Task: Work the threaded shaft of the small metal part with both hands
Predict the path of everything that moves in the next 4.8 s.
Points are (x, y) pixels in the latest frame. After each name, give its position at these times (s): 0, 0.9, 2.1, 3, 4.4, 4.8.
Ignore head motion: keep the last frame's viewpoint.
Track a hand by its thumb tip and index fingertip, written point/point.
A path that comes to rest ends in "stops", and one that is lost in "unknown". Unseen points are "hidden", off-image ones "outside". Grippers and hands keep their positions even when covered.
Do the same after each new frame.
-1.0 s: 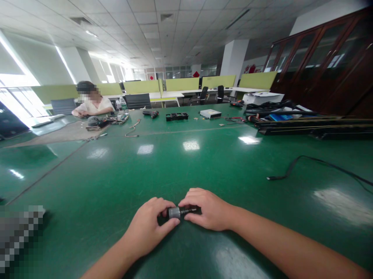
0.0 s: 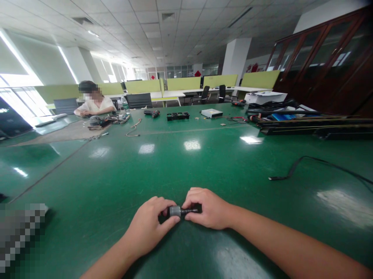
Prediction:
right hand: (187, 219)/(185, 215) (189, 216)/(190, 213) (195, 213)/(195, 211) (193, 219)/(185, 211) (187, 220)/(183, 213) (187, 218)/(182, 211)

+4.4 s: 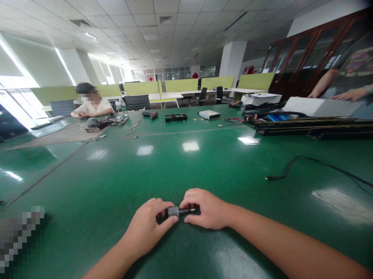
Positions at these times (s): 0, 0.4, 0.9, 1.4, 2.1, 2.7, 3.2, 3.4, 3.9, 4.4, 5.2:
small metal part with threaded shaft: (178, 211) (178, 211) (178, 207) (177, 205) stops
left hand: (176, 217)/(177, 212) (176, 217)/(177, 212) (175, 214)/(176, 207) (175, 211)/(176, 203) stops
right hand: (186, 221)/(182, 214) (185, 219)/(181, 212) (185, 214)/(180, 209) (185, 211)/(181, 206) (184, 211)/(180, 206) (182, 212)/(180, 207) (184, 210)/(181, 206) (185, 210)/(182, 208) (186, 209)/(187, 207) (194, 207)/(194, 205) (189, 212)/(176, 193)

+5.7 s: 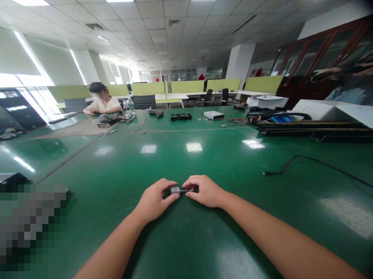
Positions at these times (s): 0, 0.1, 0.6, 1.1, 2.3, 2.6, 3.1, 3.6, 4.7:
right hand: (187, 195)/(183, 191) (187, 195)/(182, 192) (183, 195)/(180, 193) (185, 196)/(182, 193) (188, 195)/(186, 194) (190, 194)/(188, 193) (193, 194)/(191, 193) (198, 193)/(196, 193) (185, 196)/(182, 193)

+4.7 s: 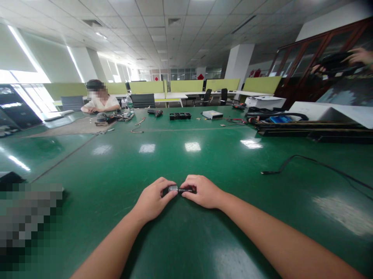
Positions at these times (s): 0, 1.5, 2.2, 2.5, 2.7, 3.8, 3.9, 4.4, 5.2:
right hand: (183, 195)/(181, 192) (185, 195)/(182, 193) (186, 194)/(186, 193) (188, 195)/(188, 193) (189, 194)/(189, 193) (190, 196)/(179, 182) (190, 196)/(180, 185) (187, 193)/(183, 191) (182, 196)/(178, 192)

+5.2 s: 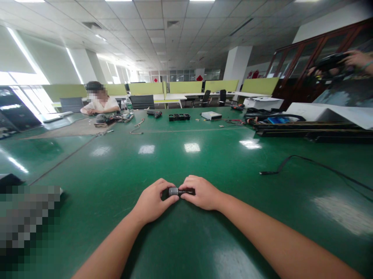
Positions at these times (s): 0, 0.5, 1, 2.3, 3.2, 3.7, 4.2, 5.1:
right hand: (182, 197)/(178, 193) (183, 197)/(180, 194) (184, 196)/(181, 194) (187, 194)/(187, 193) (192, 193)/(190, 192) (191, 198)/(177, 183) (183, 196)/(181, 191) (182, 195)/(180, 193)

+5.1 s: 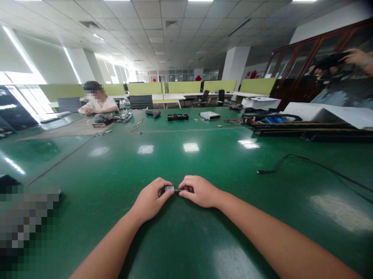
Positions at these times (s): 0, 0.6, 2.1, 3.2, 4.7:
right hand: (180, 195)/(179, 193) (180, 194)/(178, 192) (181, 195)/(179, 193) (185, 195)/(185, 194) (187, 194)/(177, 182)

